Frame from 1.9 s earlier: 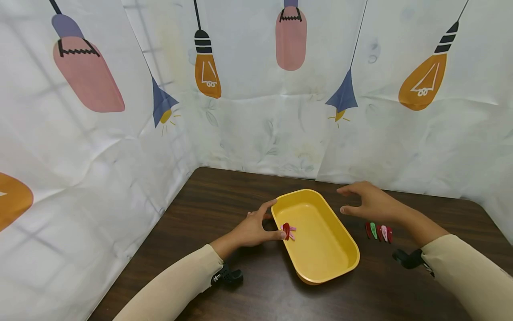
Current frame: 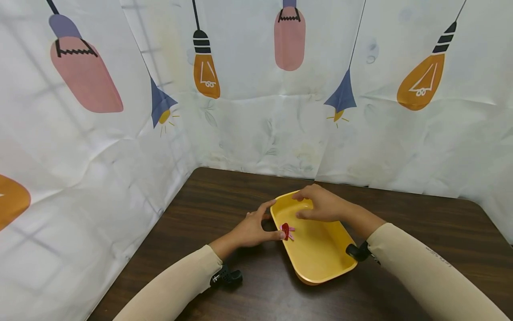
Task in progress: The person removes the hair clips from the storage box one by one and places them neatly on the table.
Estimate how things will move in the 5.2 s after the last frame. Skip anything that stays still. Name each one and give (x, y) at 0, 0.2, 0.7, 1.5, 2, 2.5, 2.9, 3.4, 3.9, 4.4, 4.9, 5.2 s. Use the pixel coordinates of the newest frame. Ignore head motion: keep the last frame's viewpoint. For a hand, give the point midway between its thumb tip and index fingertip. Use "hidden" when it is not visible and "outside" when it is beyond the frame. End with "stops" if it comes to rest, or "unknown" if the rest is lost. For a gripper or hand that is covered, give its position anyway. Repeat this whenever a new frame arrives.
right hand: (287, 209) (283, 211) (279, 223) (277, 236) (276, 234) (274, 234) (275, 237) (274, 235) (275, 237) (275, 236) (275, 234) (280, 225)

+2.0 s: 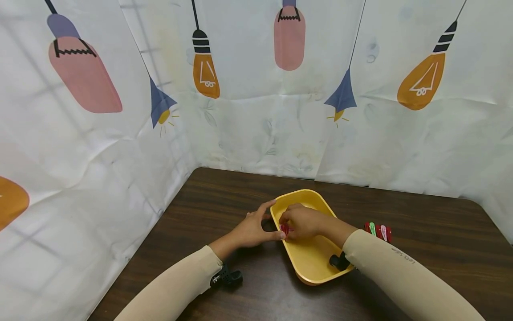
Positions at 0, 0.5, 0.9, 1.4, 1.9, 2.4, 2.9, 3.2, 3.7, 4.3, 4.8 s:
red snap hair clip: (285, 229) (283, 229) (284, 229) (284, 229) (284, 229) (284, 229) (283, 227) (286, 221) (295, 210) (310, 204) (327, 203)
right hand: (276, 234) (274, 235) (275, 237) (274, 235) (275, 237) (275, 236) (275, 235) (280, 226) (288, 216) (303, 209) (319, 207)

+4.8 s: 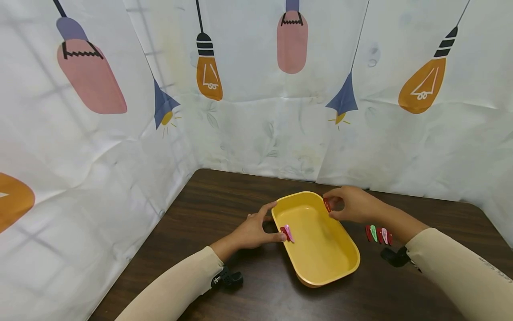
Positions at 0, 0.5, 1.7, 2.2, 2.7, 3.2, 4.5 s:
red snap hair clip: (328, 205) (347, 206) (382, 215) (392, 224) (395, 230) (395, 236) (394, 237)
right hand: (320, 208) (339, 210) (376, 217) (386, 225) (390, 232) (390, 240) (390, 237)

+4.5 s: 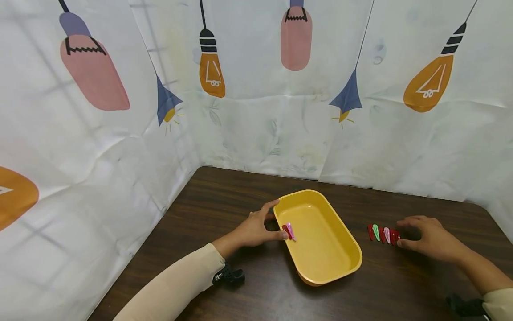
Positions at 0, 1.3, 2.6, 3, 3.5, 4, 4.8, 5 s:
right hand: (393, 236) (355, 205) (315, 200) (304, 201) (295, 204) (287, 209) (282, 227) (282, 231)

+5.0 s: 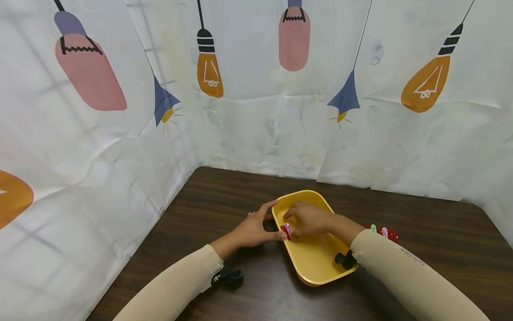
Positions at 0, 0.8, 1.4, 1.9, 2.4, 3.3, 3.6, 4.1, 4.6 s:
pink snap hair clip: (289, 230) (288, 230) (289, 232) (290, 233) (290, 231) (301, 213) (309, 209) (323, 208) (339, 210)
right hand: (280, 231) (280, 234) (281, 237) (283, 237) (284, 235) (293, 217) (301, 213) (315, 212) (331, 213)

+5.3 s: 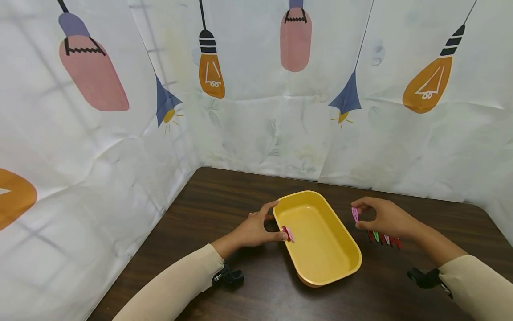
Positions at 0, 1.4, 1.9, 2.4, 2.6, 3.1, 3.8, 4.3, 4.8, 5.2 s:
pink snap hair clip: (355, 215) (365, 228) (365, 230) stops
right hand: (348, 217) (358, 232) (357, 234) (358, 234) (358, 230) (354, 216) (334, 209) (320, 207) (308, 208) (301, 211)

